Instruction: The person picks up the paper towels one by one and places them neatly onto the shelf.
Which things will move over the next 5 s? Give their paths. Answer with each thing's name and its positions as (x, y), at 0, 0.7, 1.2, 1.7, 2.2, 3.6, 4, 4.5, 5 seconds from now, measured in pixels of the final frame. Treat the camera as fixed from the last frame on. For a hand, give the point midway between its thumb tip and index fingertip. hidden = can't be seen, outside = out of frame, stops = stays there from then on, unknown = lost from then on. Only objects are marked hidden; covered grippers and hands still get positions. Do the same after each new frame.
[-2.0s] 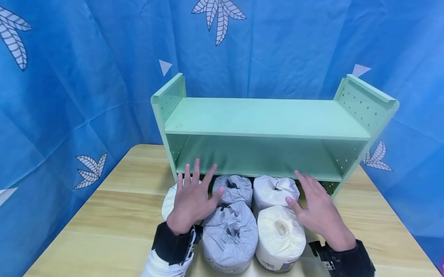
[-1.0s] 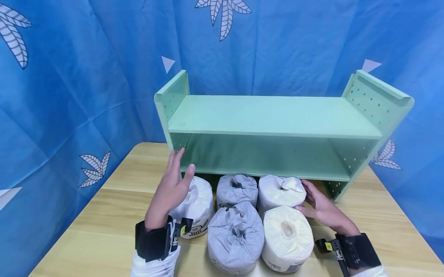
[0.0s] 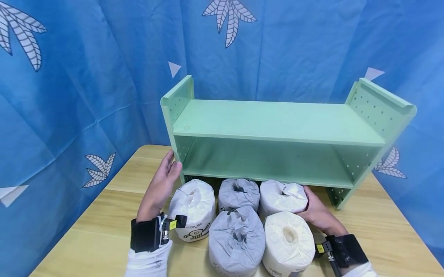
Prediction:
white wrapped paper roll with bee print: (282, 199) (284, 199) (287, 200) (295, 203) (302, 205) (321, 211) (325, 209) (328, 204) (323, 201)
right hand: (285, 201) (287, 201) (291, 200) (300, 203) (306, 205) (326, 207) (331, 205) (335, 201) (328, 195)

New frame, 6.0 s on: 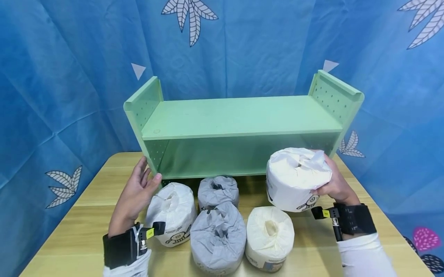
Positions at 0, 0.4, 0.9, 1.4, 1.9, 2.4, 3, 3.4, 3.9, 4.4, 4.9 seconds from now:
white wrapped paper roll with bee print: (297, 179) (293, 171) (288, 162) (283, 157) (281, 154) stops
right hand: (303, 173) (300, 165) (294, 158) (288, 151) (283, 148) (282, 146) (281, 143) (281, 139) (291, 141) (303, 160) (294, 190)

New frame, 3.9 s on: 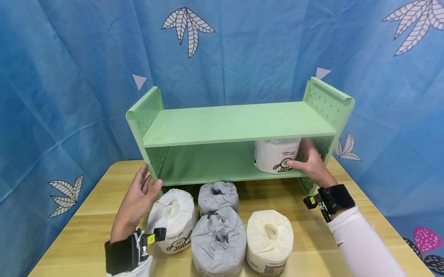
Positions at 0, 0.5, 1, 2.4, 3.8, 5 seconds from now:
cream wrapped paper roll with colorful cartoon: (269, 242) (269, 242) (269, 242) (269, 242) (272, 234) (268, 210)
right hand: (288, 145) (300, 163) (293, 193) (272, 235) (275, 228) (271, 204)

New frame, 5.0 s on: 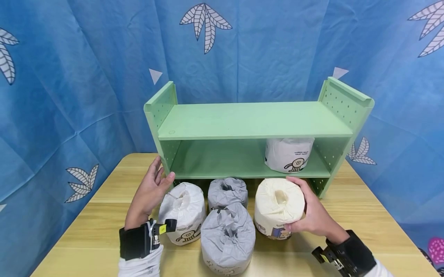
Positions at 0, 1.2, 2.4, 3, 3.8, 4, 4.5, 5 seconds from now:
cream wrapped paper roll with colorful cartoon: (278, 209) (269, 190) (258, 172) (254, 166) (249, 161) (247, 161) (245, 160) (243, 158)
right hand: (282, 203) (272, 183) (261, 161) (258, 158) (250, 155) (246, 155) (245, 156) (244, 148)

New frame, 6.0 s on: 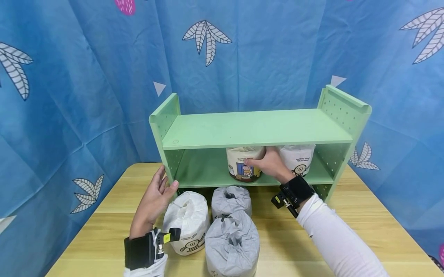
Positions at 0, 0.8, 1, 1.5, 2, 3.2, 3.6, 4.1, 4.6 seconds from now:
right hand: (245, 150) (246, 149) (246, 149) (259, 153) (275, 159) (330, 162) (333, 165) stops

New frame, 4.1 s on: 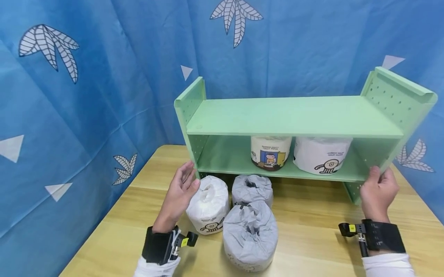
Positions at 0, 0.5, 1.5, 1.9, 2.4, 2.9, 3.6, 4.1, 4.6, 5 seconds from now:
white wrapped paper roll with bee print: (207, 205) (207, 205) (209, 204) (208, 204) (207, 205) (204, 203) (203, 194) (204, 186) (207, 179) (209, 174)
left hand: (189, 171) (187, 190) (199, 202) (196, 200) (196, 200) (192, 198) (190, 190) (191, 184) (193, 176) (194, 170)

